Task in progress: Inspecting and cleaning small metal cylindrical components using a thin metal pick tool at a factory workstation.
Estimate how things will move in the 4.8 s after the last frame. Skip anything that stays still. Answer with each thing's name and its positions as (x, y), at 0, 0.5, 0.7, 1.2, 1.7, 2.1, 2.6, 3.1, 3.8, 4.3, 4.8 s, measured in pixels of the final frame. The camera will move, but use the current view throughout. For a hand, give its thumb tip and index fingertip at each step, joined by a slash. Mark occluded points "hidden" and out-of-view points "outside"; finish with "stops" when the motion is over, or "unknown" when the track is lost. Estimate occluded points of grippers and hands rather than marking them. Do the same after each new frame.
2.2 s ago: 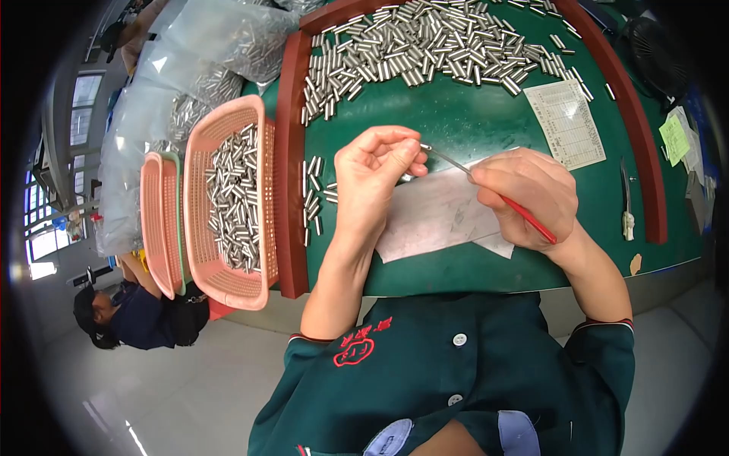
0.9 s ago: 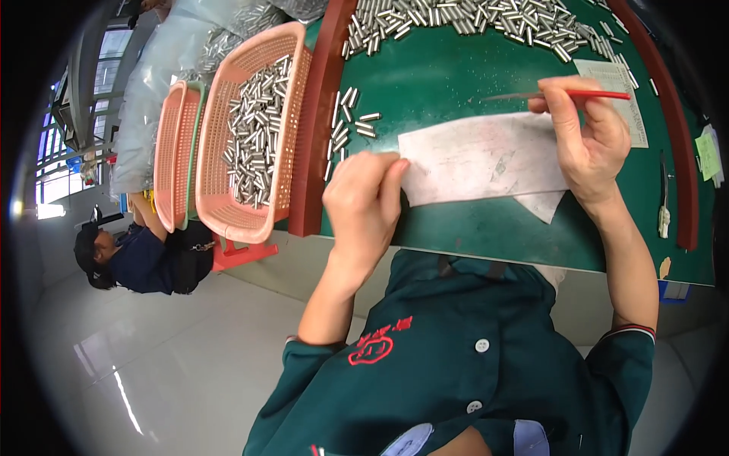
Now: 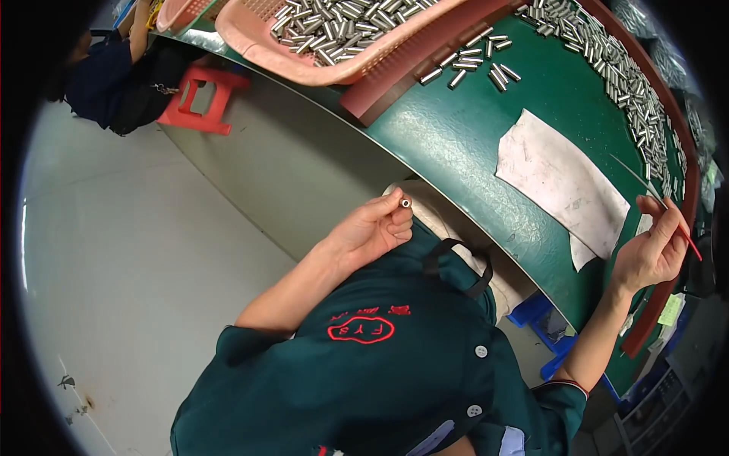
thin metal pick with red handle: (662, 205) (665, 205) (663, 202) (659, 197) (663, 206) (684, 223) (681, 221) (675, 219) (673, 217) (670, 218) (667, 221)
small metal cylinder: (406, 204) (410, 202) (411, 199) (409, 202) (534, 217) (632, 130) (612, 131) (606, 94) hidden hidden hidden
small metal cylinder: hidden hidden hidden hidden hidden hidden hidden hidden hidden (581, 51) (606, 128)
left hand: (397, 188)/(401, 207) (401, 185)/(405, 204) (403, 183)/(402, 204) (404, 185)/(401, 210) (534, 187)/(536, 193) (633, 138)/(636, 129) (618, 132)/(619, 128) (600, 93)/(610, 73) (566, 43)/(567, 41) (573, 51)/(574, 46) (603, 127)/(601, 122)

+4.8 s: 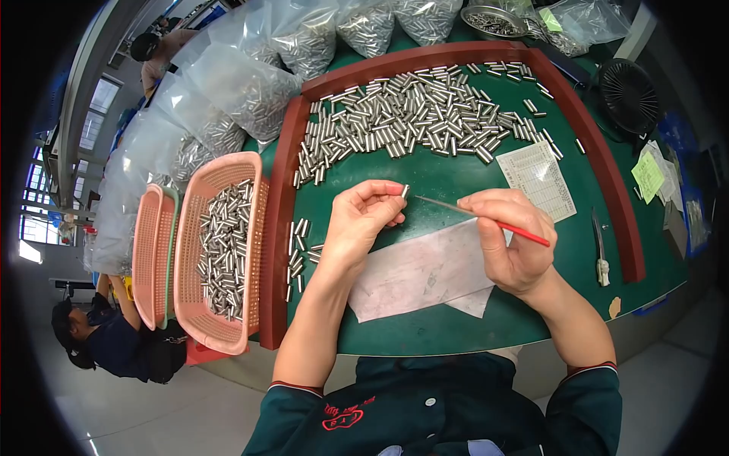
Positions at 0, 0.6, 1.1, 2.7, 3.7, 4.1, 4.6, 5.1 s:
thin metal pick with red handle: (483, 218) (469, 223) (463, 236) (469, 225) (472, 221) (471, 222) (471, 225) (460, 217)
small metal cylinder: (404, 192) (417, 201) (423, 205) (421, 205) (423, 205) (424, 205) (405, 192) (433, 209)
left hand: (399, 199)/(399, 191) (412, 209)/(410, 200) (421, 211)/(416, 206) (418, 213)/(415, 209) unknown
right hand: (467, 214)/(476, 205) (449, 224)/(458, 216) (443, 238)/(457, 223) (446, 221)/(467, 213) (454, 217)/(462, 210) (446, 229)/(464, 215) (452, 224)/(462, 216) (453, 216)/(457, 208)

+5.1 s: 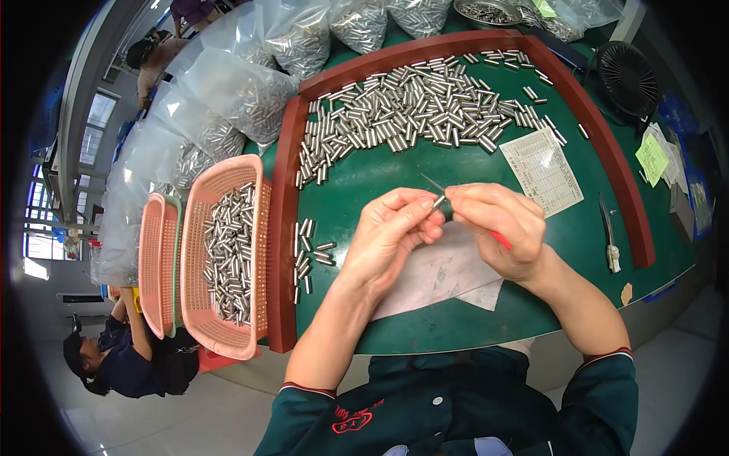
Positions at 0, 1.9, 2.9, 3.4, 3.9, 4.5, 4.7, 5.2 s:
thin metal pick with red handle: (466, 209) (484, 215) (490, 191) (505, 177) (488, 183) (472, 222) (475, 214) (479, 212)
small metal cylinder: (437, 202) (405, 185) (409, 187) (404, 185) (407, 189) (415, 192) (401, 184) (400, 187)
left hand: (416, 199)/(425, 199) (395, 189)/(396, 178) (401, 192)/(405, 184) (393, 190)/(398, 183) (396, 191)/(401, 187) (406, 192)/(407, 186) (389, 184)/(389, 179) (383, 183)/(395, 187)
right hand: (458, 208)/(463, 199) (468, 213)/(477, 208) (480, 186)/(484, 181) (504, 170)/(497, 164) (481, 180)/(481, 173) (456, 221)/(468, 208) (461, 221)/(467, 207) (470, 217)/(477, 210)

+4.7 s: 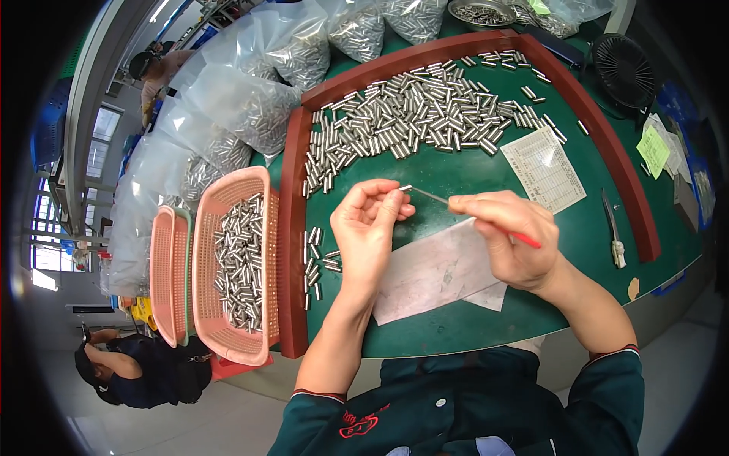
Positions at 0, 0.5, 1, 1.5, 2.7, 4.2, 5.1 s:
thin metal pick with red handle: (476, 215) (480, 214) (470, 223) (470, 217) (487, 207) (486, 221) (483, 202)
small metal cylinder: (404, 189) (404, 193) (412, 195) (407, 188) (418, 197) (357, 274) (370, 289)
left hand: (393, 191)/(393, 185) (387, 189)/(399, 193) (396, 194)/(408, 196) (400, 194)/(402, 188) (408, 199)/(413, 195) (352, 278)/(345, 275) (367, 293)/(363, 293)
right hand: (462, 223)/(468, 209) (471, 219)/(477, 212) (456, 228)/(463, 220) (459, 220)/(461, 209) (469, 207)/(485, 200) (486, 217)/(483, 209) (482, 196)/(475, 191)

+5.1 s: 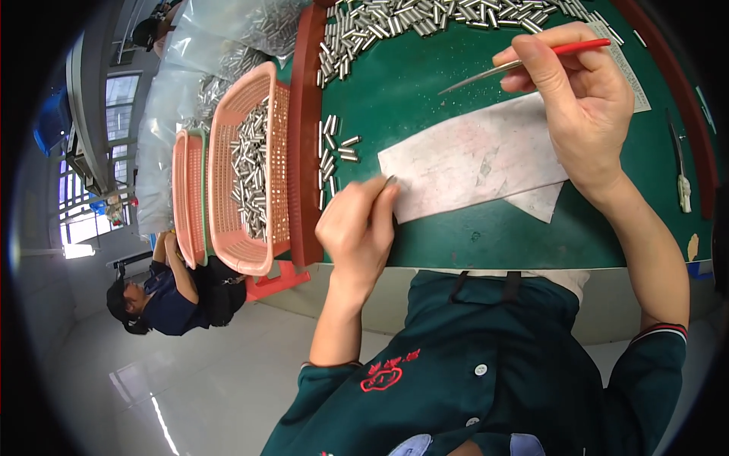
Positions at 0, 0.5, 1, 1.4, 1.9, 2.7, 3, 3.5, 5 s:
thin metal pick with red handle: (526, 59) (528, 57) (534, 45) (538, 44) (555, 20) (580, 46) (577, 58) hidden (573, 60)
small metal cylinder: (390, 181) (369, 221) (375, 279) (388, 276) (365, 277) (415, 49) (415, 52) hidden hidden
left hand: (387, 186)/(380, 185) (353, 226)/(353, 221) (362, 271)/(373, 283) (376, 268)/(387, 283) (355, 269)/(355, 255) (411, 51)/(416, 36) (412, 51)/(421, 37) (380, 46)/(386, 30) (345, 70)/(334, 72)
right hand: (524, 49)/(515, 47) (531, 45)/(519, 43) (565, 27)/(540, 27) (559, 21)/(548, 34) (565, 0)/(561, 6) (569, 35)/(575, 38) (561, 47)/(575, 48) unknown

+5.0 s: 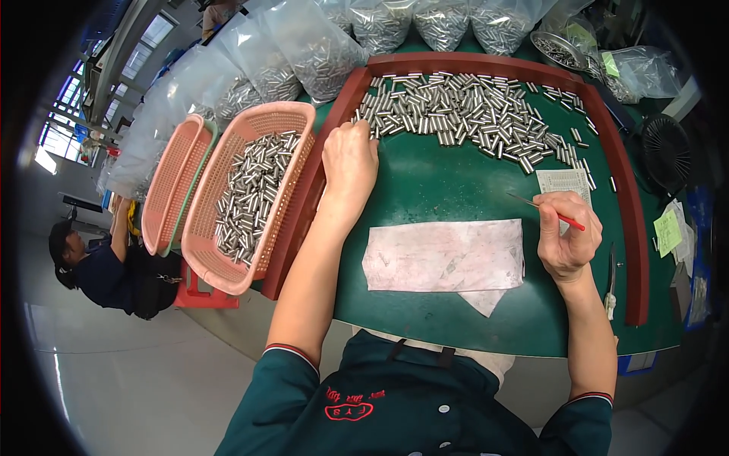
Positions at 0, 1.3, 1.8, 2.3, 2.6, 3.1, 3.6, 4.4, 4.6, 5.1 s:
thin metal pick with red handle: (547, 211) (541, 217) (518, 224) (518, 230) (512, 219) (510, 232) (521, 227) (521, 224) (518, 220) (501, 232)
small metal cylinder: hidden (449, 167) (460, 185) (473, 192) (463, 179) (466, 181) (463, 183) (469, 188) (468, 182) (464, 181)
left hand: (369, 144)/(360, 142) (439, 163)/(435, 163) (450, 181)/(445, 184) (464, 193)/(457, 191) (461, 187)/(460, 179) (456, 185)/(457, 177) (453, 191)/(454, 183) (464, 197)/(461, 187) (466, 193)/(462, 180) (461, 189)/(459, 179)
right hand: (537, 199)/(549, 207) (535, 231)/(543, 214) (500, 242)/(514, 226) (494, 245)/(516, 227) (490, 234)/(510, 218) (499, 251)/(515, 236) (505, 246)/(521, 227) (498, 230)/(521, 221) (500, 229)/(517, 216) (488, 246)/(506, 235)

